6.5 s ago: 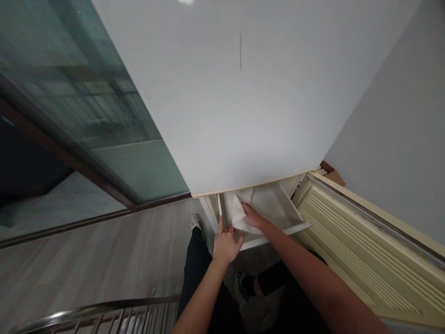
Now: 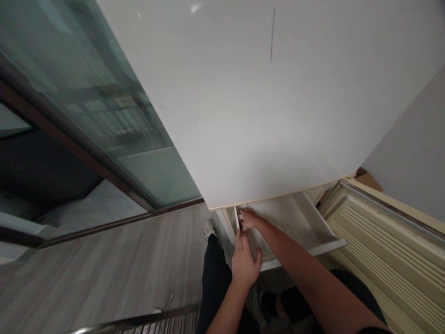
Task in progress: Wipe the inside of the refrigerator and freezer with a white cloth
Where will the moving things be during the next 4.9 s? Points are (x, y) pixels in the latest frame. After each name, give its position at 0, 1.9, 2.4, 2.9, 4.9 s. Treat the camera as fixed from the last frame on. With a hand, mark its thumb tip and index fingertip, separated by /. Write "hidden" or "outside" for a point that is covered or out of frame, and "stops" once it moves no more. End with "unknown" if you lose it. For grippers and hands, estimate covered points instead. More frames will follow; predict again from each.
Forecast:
white cloth: (242, 215) (241, 210) (261, 251) (304, 233) (304, 195)
right hand: (239, 224)/(241, 220) (229, 214)/(230, 225) (267, 261)/(271, 263) (308, 237)/(309, 237) (301, 198)/(302, 194)

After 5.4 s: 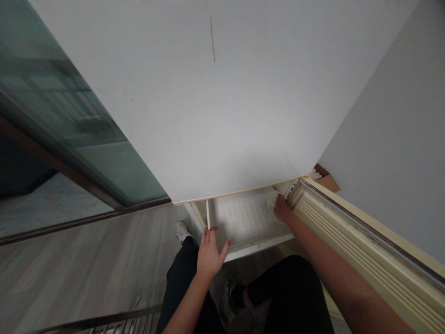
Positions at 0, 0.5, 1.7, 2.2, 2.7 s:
white cloth: (273, 199) (279, 219) hidden hidden (197, 290)
left hand: (228, 240)/(219, 229) (228, 239)/(219, 229) (227, 240)/(219, 230) (217, 246)/(213, 235) (195, 314)/(196, 287)
right hand: (273, 208)/(276, 196) (281, 212)/(283, 214) unknown

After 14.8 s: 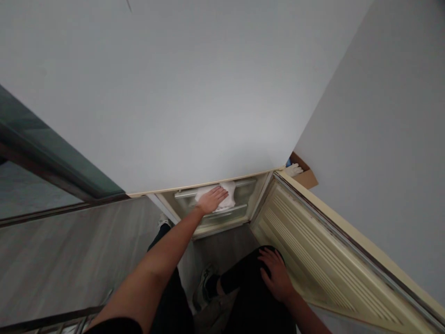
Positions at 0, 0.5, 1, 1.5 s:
white cloth: (219, 196) (242, 191) (211, 220) (161, 266)
left hand: (219, 202)/(226, 197) (243, 195)/(253, 189) unknown
right hand: (262, 271)/(256, 261) (264, 268)/(257, 259) (267, 268)/(261, 259) (233, 244)/(234, 241)

